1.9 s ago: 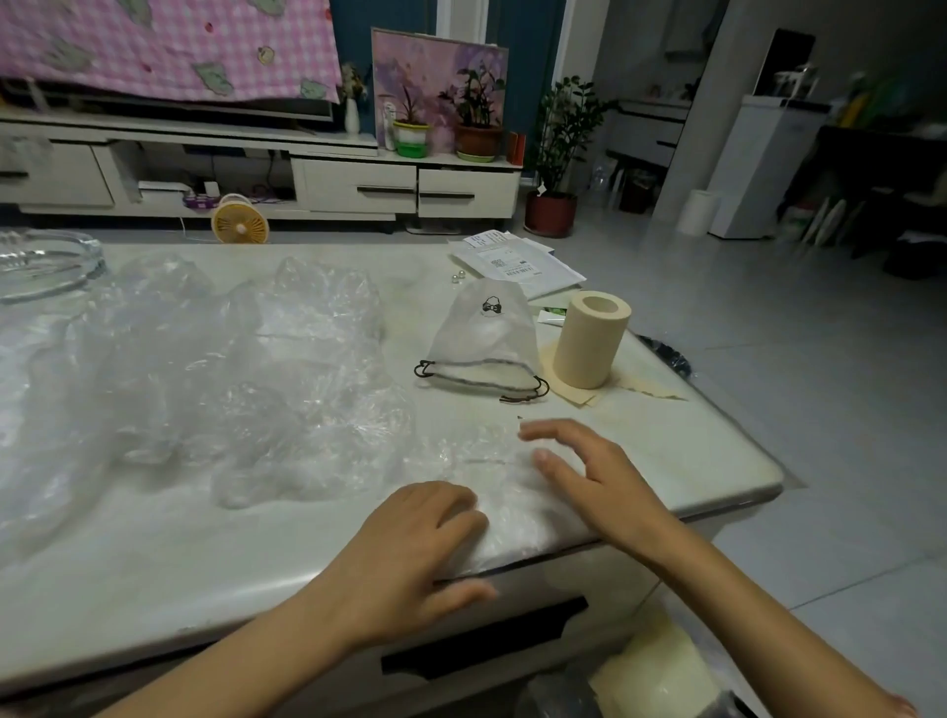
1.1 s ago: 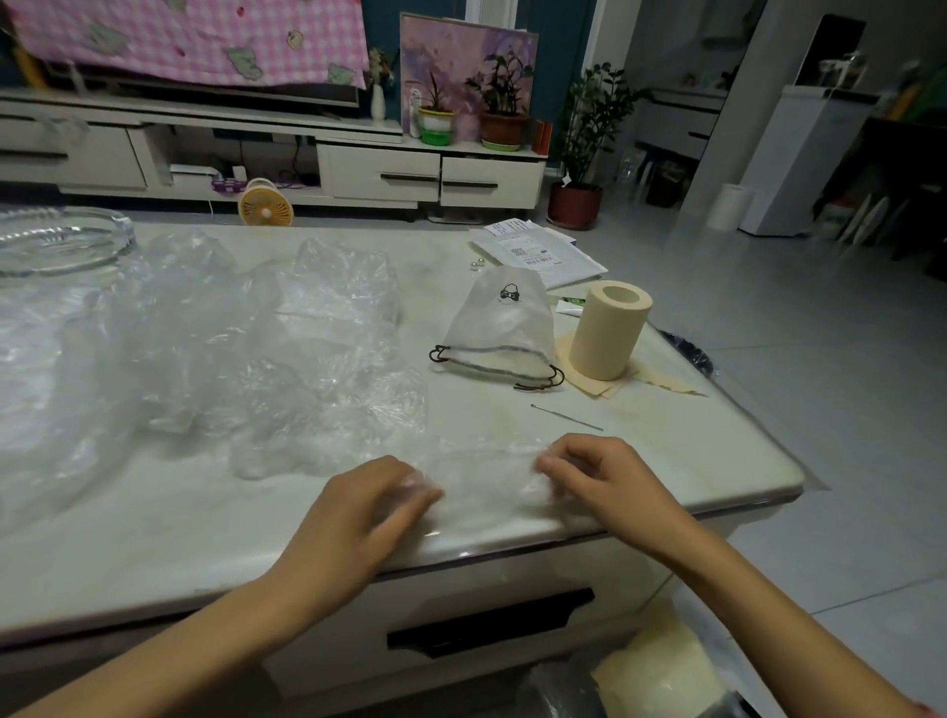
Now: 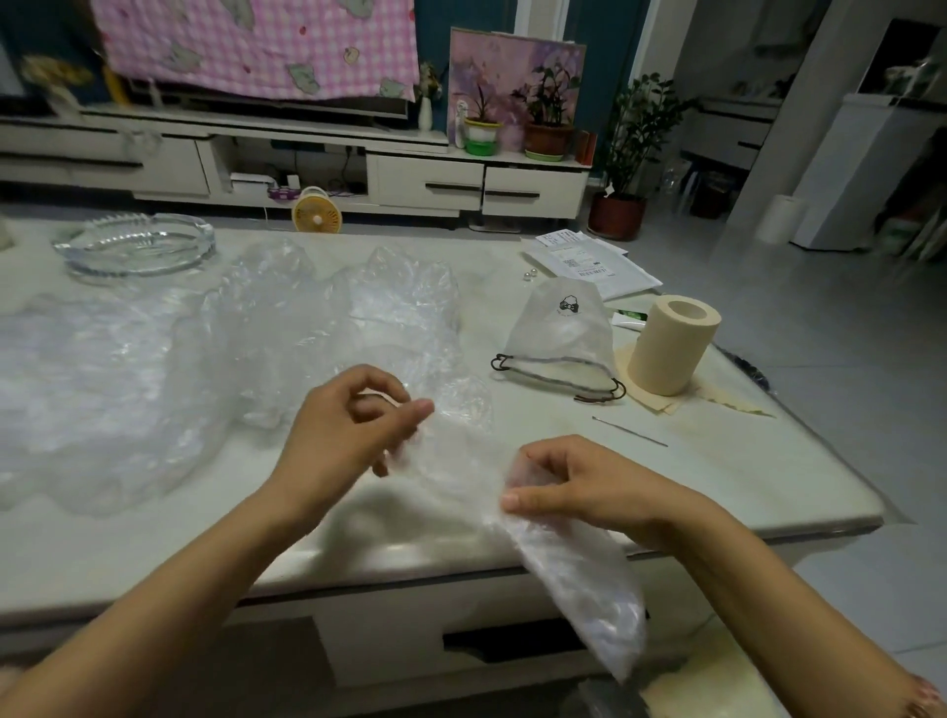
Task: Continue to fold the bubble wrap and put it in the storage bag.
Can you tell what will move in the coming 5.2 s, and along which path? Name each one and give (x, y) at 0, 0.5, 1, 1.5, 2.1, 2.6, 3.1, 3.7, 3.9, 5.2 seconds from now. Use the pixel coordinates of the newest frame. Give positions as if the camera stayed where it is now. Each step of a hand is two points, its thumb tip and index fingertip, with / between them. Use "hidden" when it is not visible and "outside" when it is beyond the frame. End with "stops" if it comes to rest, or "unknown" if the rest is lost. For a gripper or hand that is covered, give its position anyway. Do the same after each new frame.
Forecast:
clear bubble wrap sheet: (525, 526) (481, 528) (448, 504) (476, 492) (463, 470) (466, 466) (459, 487) (511, 439) (531, 416) hidden
left hand: (431, 399)/(410, 400) (443, 456)/(450, 459) (435, 435)/(426, 459) (428, 428)/(466, 454) (441, 450)/(449, 446) (444, 442)/(461, 462) (455, 438)/(466, 420) (512, 422)/(508, 444) (525, 399)/(514, 427) (494, 407)/(481, 394)
right hand: (496, 499)/(511, 505) (455, 459)/(438, 451) (464, 408)/(439, 416) (481, 473)/(467, 472) (462, 474)/(443, 447) (462, 491)/(437, 479) (452, 512)/(460, 504) (523, 418)/(499, 427) (541, 415)/(556, 395) (577, 363)/(574, 337)

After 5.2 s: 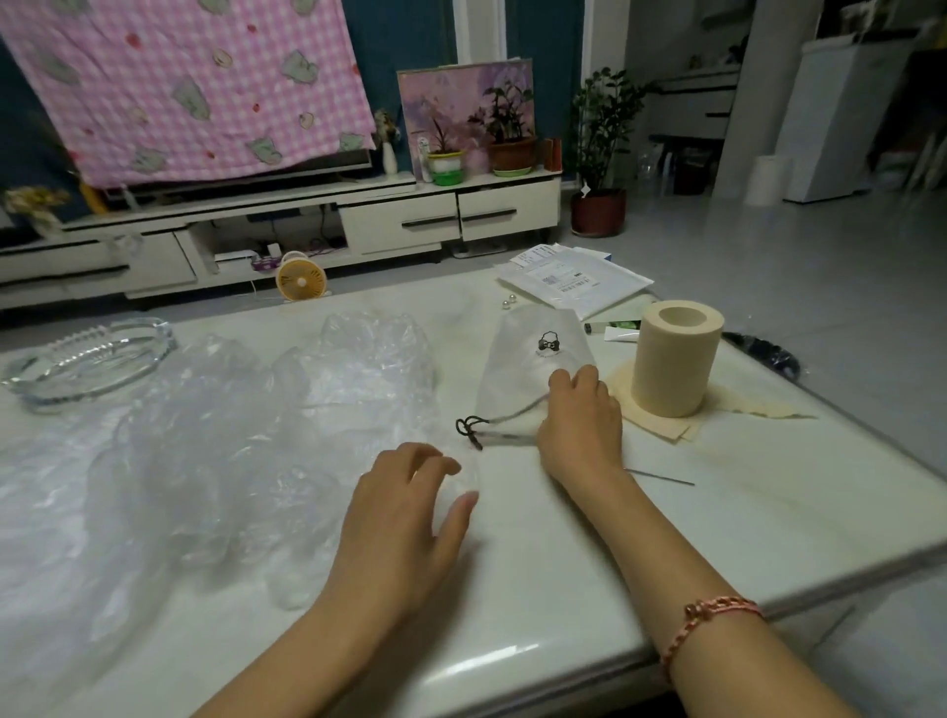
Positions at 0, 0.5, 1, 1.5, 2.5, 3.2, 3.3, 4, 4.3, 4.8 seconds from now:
clear bubble wrap sheet: (392, 466) (432, 506) (524, 574) (499, 625) (499, 588) (428, 632) (418, 640) (433, 675) (475, 716) (440, 685)
left hand: (467, 494)/(455, 473) (413, 531)/(420, 520) (510, 617)/(506, 600) outside/(469, 617) (447, 583)/(418, 578) (428, 665)/(409, 604) (410, 692)/(403, 610) (396, 554)/(410, 564) (398, 599)/(433, 581) (422, 586)/(416, 592)
right hand: (567, 405)/(558, 374) (459, 454)/(489, 440) (579, 533)/(560, 470) (517, 622)/(497, 508) (544, 511)/(582, 537) (431, 677)/(412, 555) (436, 669)/(433, 613) (387, 623)/(403, 568) (461, 586)/(425, 622) (408, 583)/(386, 569)

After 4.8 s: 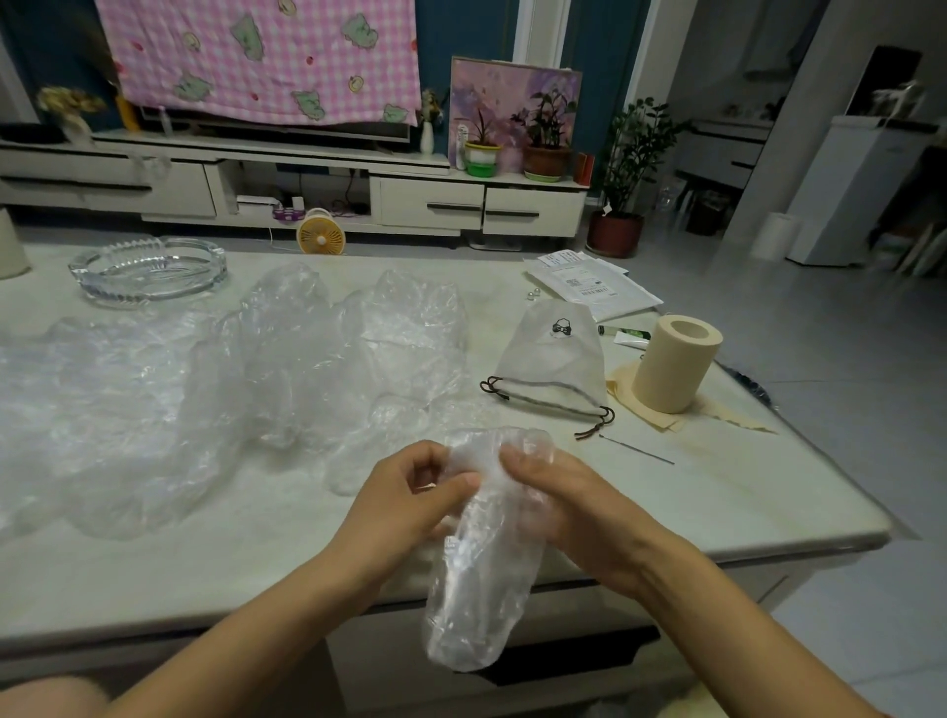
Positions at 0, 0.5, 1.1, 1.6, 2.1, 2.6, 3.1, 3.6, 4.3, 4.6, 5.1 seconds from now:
clear bubble wrap sheet: (485, 545) (497, 533) (486, 492) (478, 499) (488, 504) (529, 466) (554, 438) (571, 413) hidden hidden hidden
clear bubble wrap sheet: (397, 434) (397, 434) (397, 434) (397, 434) (397, 434) (397, 434) (397, 434) (397, 434) (397, 434) (419, 432) (447, 472)
translucent drawstring storage bag: (552, 360) (552, 360) (552, 360) (552, 360) (552, 360) (552, 360) (552, 360) (570, 350) (536, 360) (522, 350) (529, 359)
left hand: (479, 477)/(474, 481) (479, 458)/(506, 489) (456, 478)/(464, 472) (460, 476)/(466, 476) (478, 449)/(478, 447) (547, 459)/(544, 483) (545, 440)/(548, 465) (538, 392)/(537, 385) (512, 436)/(522, 422) (462, 466)/(449, 436) (488, 521)/(489, 517)
right hand: (486, 461)/(458, 457) (505, 500)/(493, 501) (490, 489)/(485, 481) (513, 515)/(469, 505) (487, 517)/(487, 513) (530, 452)/(519, 454) (560, 443)/(559, 429) (587, 399)/(592, 401) (559, 393)/(548, 395) (537, 388)/(534, 355) (516, 515)/(503, 504)

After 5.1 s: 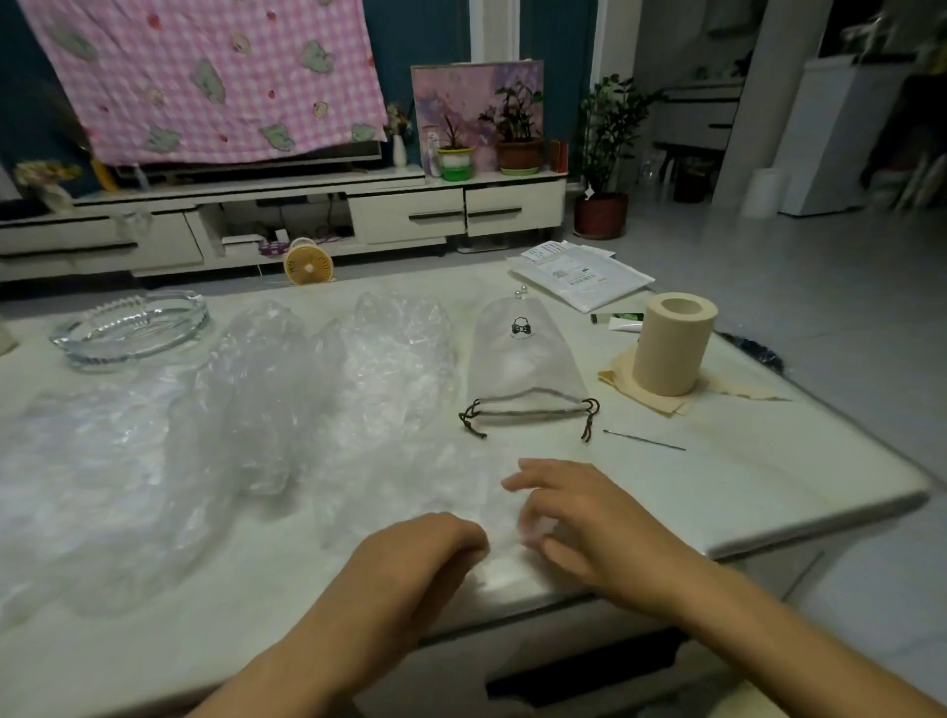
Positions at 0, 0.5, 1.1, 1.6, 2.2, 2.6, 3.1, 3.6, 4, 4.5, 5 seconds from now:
clear bubble wrap sheet: (436, 503) (476, 536) (469, 514) (466, 513) (467, 520) (467, 511) (449, 483) (460, 547) (456, 591) (441, 590) (430, 564)
left hand: (488, 550)/(490, 544) (439, 613)/(442, 582) (403, 485)/(384, 542) (393, 462)/(346, 473) (455, 503)/(441, 445) (430, 498)/(412, 455) (373, 471)/(375, 471) (345, 402)/(347, 410) (440, 492)/(444, 501) (403, 475)/(450, 494) (442, 503)/(434, 498)
right hand: (522, 535)/(509, 523) (556, 544)/(555, 549) (530, 469)/(563, 512) (556, 453)/(546, 423) (459, 496)/(451, 451) (517, 508)/(514, 447) (513, 450)/(514, 390) (430, 500)/(438, 495) (427, 487)/(416, 481) (496, 503)/(443, 507) (470, 467)/(445, 450)

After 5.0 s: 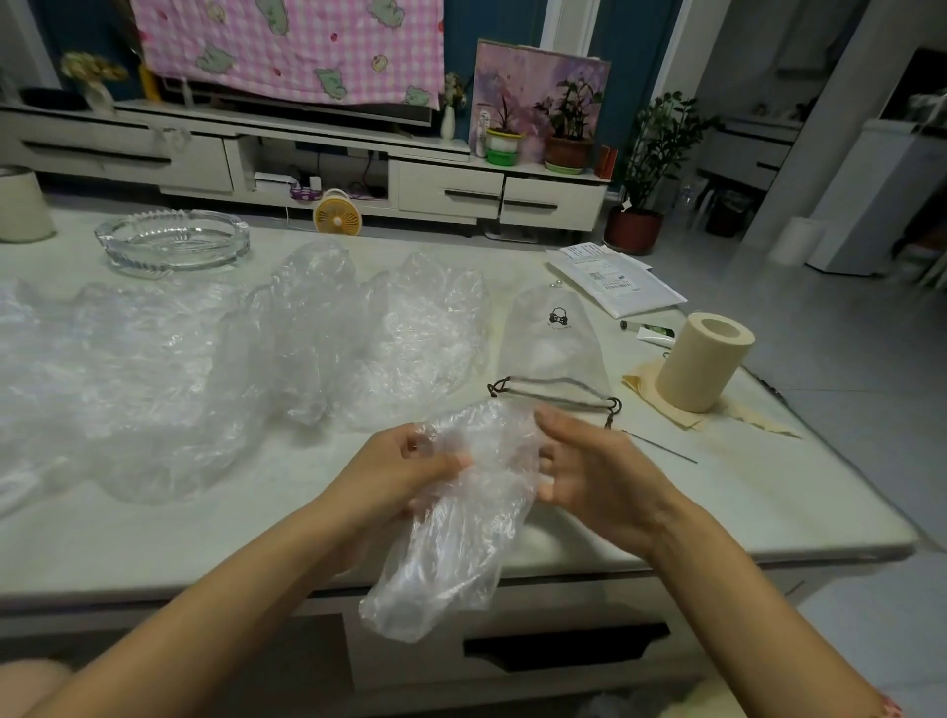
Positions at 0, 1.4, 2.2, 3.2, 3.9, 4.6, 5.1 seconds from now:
clear bubble wrap sheet: (462, 511) (478, 469) (477, 470) (509, 463) (569, 422) (598, 400) (584, 386)
translucent drawstring storage bag: (553, 351) (553, 351) (553, 351) (553, 351) (553, 351) (589, 330) (557, 360)
left hand: (477, 460)/(465, 455) (476, 447)/(479, 434) (451, 424)/(457, 461) (514, 460)/(544, 457) (568, 419)/(567, 419) (548, 352)/(552, 327) (525, 418)/(575, 366)
right hand: (519, 430)/(486, 412) (488, 476)/(473, 447) (499, 510)/(446, 485) (516, 460)/(504, 444) (576, 428)/(591, 404) (615, 391)/(619, 388) (579, 393)/(610, 361)

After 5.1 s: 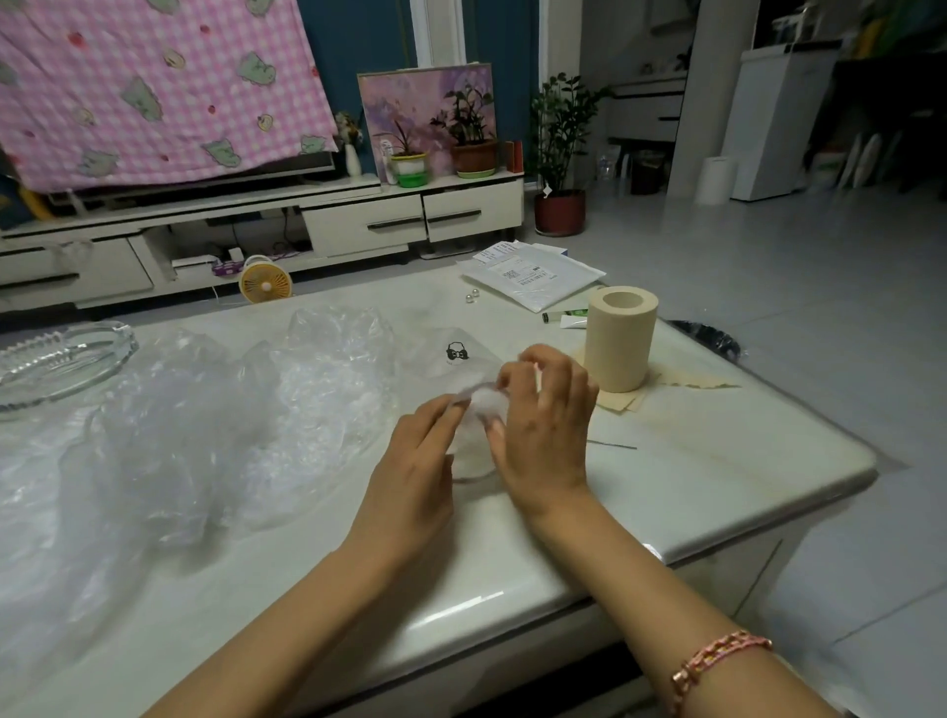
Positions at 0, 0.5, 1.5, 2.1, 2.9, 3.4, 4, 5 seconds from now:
clear bubble wrap sheet: (318, 417) (318, 417) (318, 417) (244, 438) (425, 558) (414, 568) (407, 573) (396, 588)
left hand: (435, 460)/(467, 390) (419, 485)/(463, 447) (209, 493)/(190, 436) (145, 492)/(117, 447) (367, 562)/(339, 621) (347, 684)/(340, 507) (375, 600)/(386, 506) (330, 665)/(339, 597)
right hand: (489, 413)/(503, 374) (467, 423)/(462, 422) (305, 472)/(288, 428) (265, 425)/(257, 427) (476, 481)/(446, 458) (441, 589)/(460, 481) (383, 545)/(391, 480) (404, 586)/(411, 596)

